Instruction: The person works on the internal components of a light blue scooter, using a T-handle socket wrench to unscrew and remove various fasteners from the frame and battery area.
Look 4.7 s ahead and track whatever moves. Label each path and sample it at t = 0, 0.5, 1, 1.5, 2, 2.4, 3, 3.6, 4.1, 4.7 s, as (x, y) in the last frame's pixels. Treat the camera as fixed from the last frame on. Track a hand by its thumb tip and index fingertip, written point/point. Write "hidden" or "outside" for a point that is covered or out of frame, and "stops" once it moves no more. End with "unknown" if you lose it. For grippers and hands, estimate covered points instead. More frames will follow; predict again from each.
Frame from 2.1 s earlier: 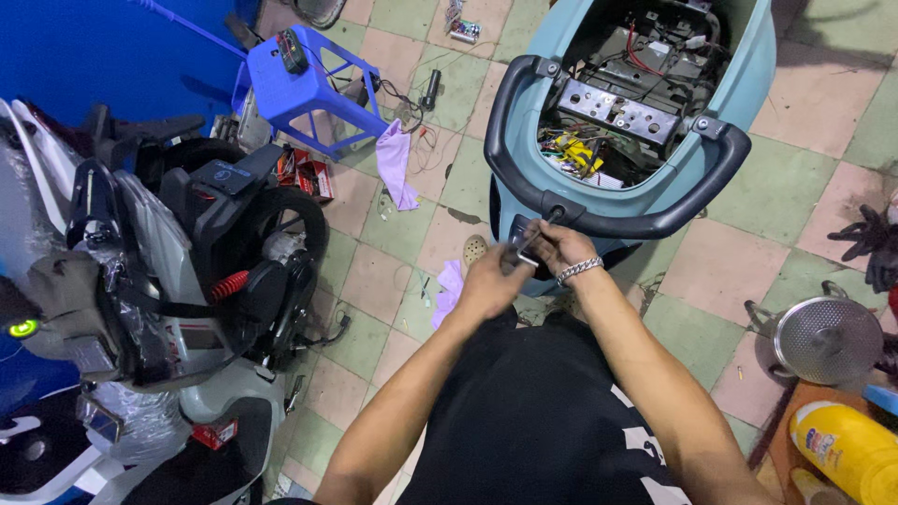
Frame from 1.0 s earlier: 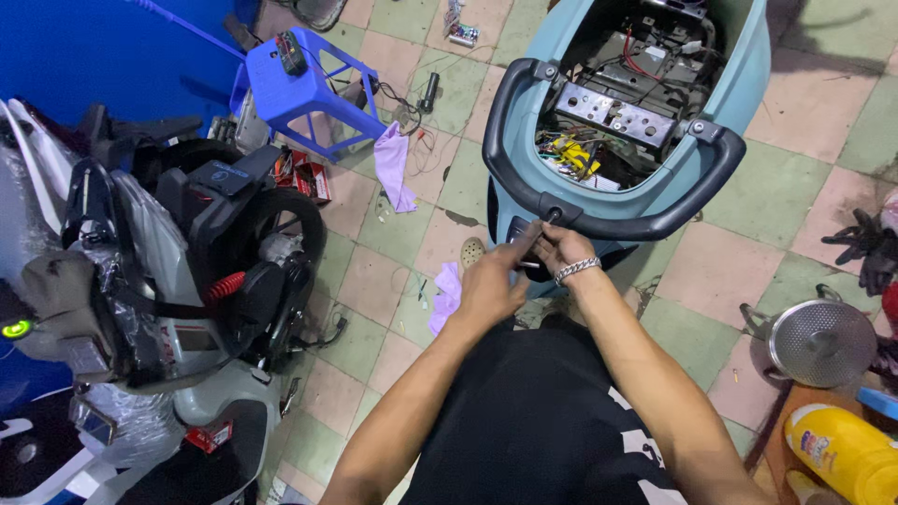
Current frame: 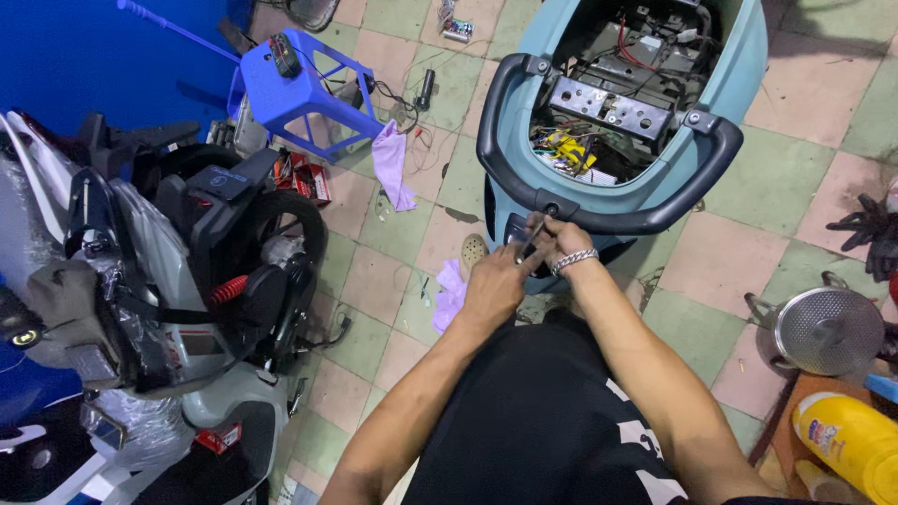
L-shaped metal hex wrench: (530, 238) (532, 244) (533, 234) (533, 246) (538, 246) (552, 223) (546, 160) (535, 164) (538, 174) (573, 199)
left hand: (513, 269)/(537, 245) (502, 257)/(511, 242) (518, 255)/(520, 254) (524, 258)/(520, 274) (541, 272)/(527, 266) (525, 263)/(516, 259) (544, 210)/(540, 201) (543, 208)/(539, 210) (540, 212)/(538, 215) (535, 218)/(532, 221)
right hand: (547, 216)/(533, 215) (549, 217)/(537, 215) (551, 217)/(540, 213) (544, 219)/(536, 224) (543, 223)/(533, 227) (566, 198)/(561, 206) (543, 128)/(546, 123) (526, 133)/(520, 95) (533, 164)/(532, 138) (584, 194)/(603, 176)

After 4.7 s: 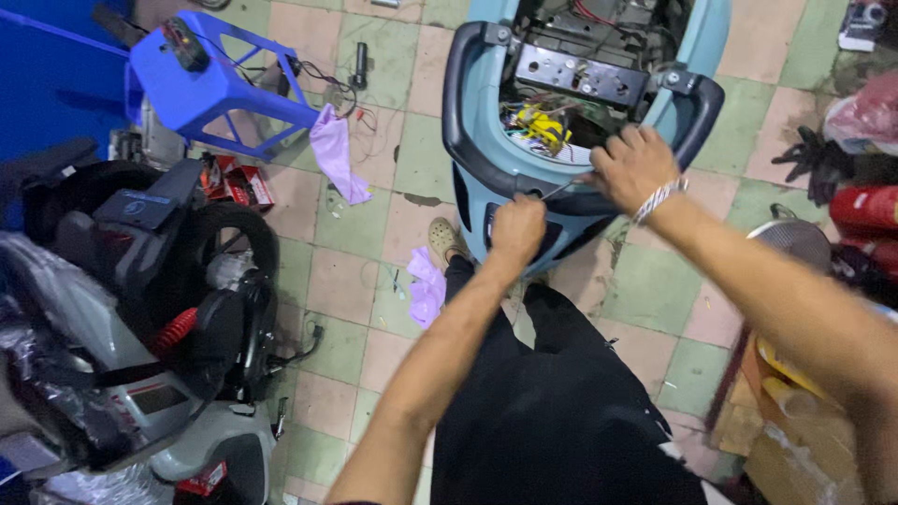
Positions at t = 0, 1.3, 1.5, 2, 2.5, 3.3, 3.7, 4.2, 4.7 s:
L-shaped metal hex wrench: (567, 185) (538, 248) (558, 215) (546, 164) (539, 159) (576, 193) (569, 225) (548, 234) (483, 217)
left hand: (531, 209)/(528, 212) (525, 222)/(519, 235) (523, 214)/(533, 228) (534, 196)/(536, 204) (536, 198)/(538, 203) (531, 197)/(537, 211) (528, 208)/(530, 225) (516, 238)/(520, 252) (427, 215)/(426, 236)
right hand: (579, 181)/(597, 159) (557, 268)/(563, 273) (588, 217)/(601, 206) (555, 147)/(553, 129) (544, 153)/(540, 126) (596, 190)/(619, 165) (584, 222)/(614, 209) (565, 203)/(585, 213) (559, 138)/(561, 145)

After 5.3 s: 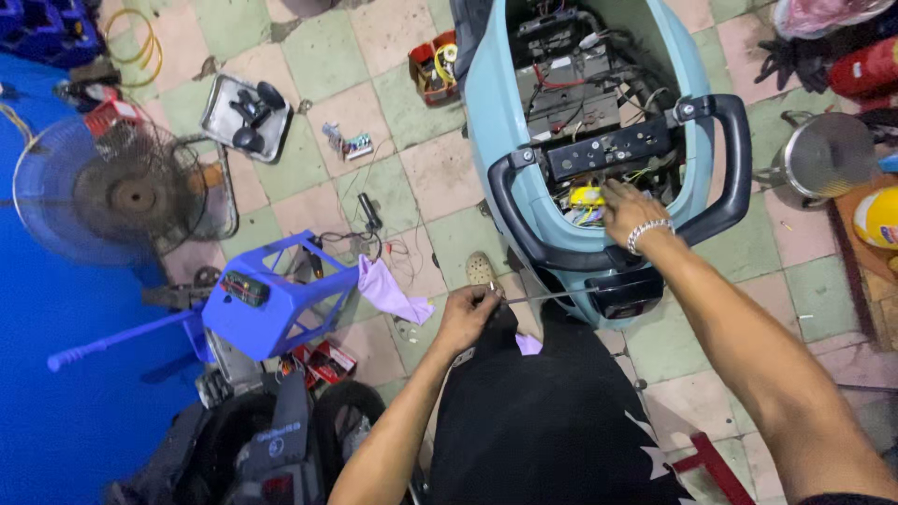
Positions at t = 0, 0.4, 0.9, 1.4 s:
L-shaped metal hex wrench: (542, 297) (525, 234) (565, 182) (502, 117)
left hand: (498, 293)/(498, 307) (509, 218)/(498, 236) (556, 145)/(543, 121) (498, 94)/(500, 98)
right hand: (603, 212)/(601, 186) (530, 248)/(534, 238) (564, 194)/(562, 203) (515, 129)/(510, 135)

